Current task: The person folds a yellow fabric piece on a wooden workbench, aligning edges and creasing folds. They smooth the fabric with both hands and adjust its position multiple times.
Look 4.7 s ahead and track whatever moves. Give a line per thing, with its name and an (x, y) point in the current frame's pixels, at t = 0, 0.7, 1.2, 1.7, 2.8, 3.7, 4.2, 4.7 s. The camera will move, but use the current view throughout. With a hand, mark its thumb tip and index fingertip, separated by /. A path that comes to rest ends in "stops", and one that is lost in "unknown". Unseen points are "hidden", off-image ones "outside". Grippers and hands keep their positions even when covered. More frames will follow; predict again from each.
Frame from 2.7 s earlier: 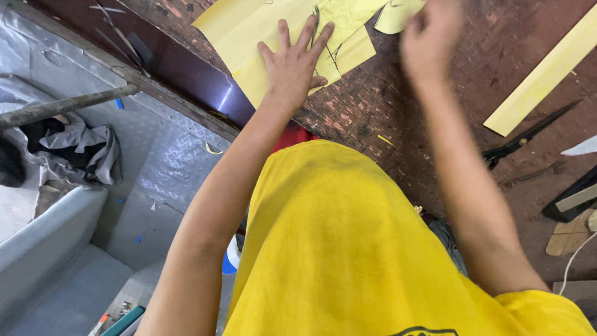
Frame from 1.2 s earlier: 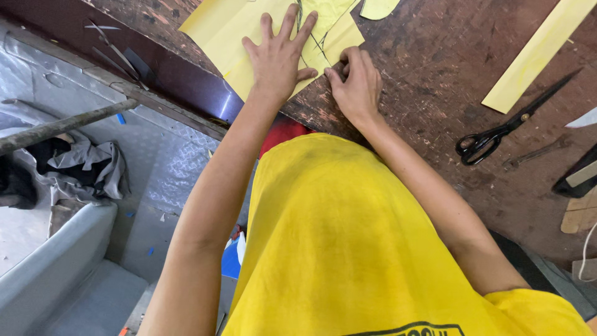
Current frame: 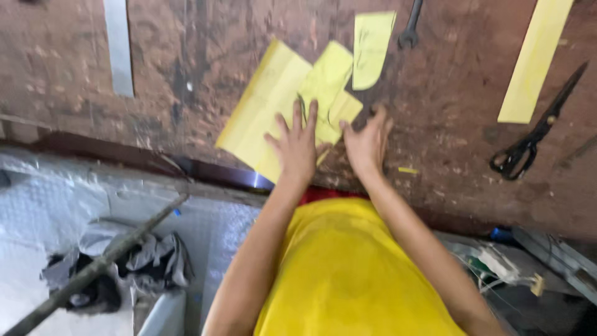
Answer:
large yellow paper sheet: (283, 110) (300, 107) (283, 89) (279, 89) (288, 88) stops
yellow fabric piece with black curved lines: (326, 84) (330, 82) (303, 57) (296, 44) (310, 72) stops
left hand: (329, 144)/(315, 94) (271, 82)/(254, 39) (246, 63)/(241, 42) (290, 74)/(294, 50) (312, 83)/(310, 57) (319, 92)/(325, 76) (318, 93)/(324, 77) (292, 74)/(300, 62)
right hand: (341, 122)/(377, 101) (325, 128)/(367, 115) (319, 99)/(354, 76) (316, 92)/(343, 65) (337, 98)/(347, 93) unknown

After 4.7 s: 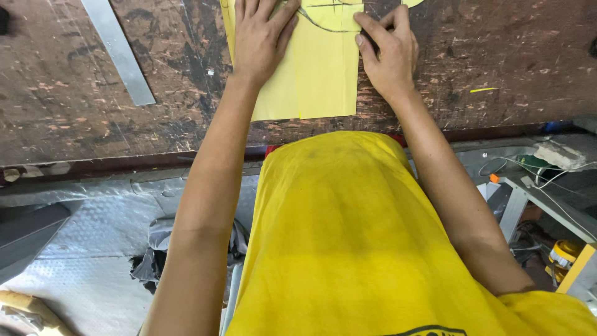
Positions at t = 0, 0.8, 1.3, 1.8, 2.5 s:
small rounded yellow pattern piece: (412, 3) (412, 3) (412, 3) outside outside
left hand: (289, 20)/outside (303, 50)/outside (302, 52)/outside stops
right hand: (360, 41)/(359, 19) (354, 53)/(361, 16) (352, 54)/(360, 18) outside outside

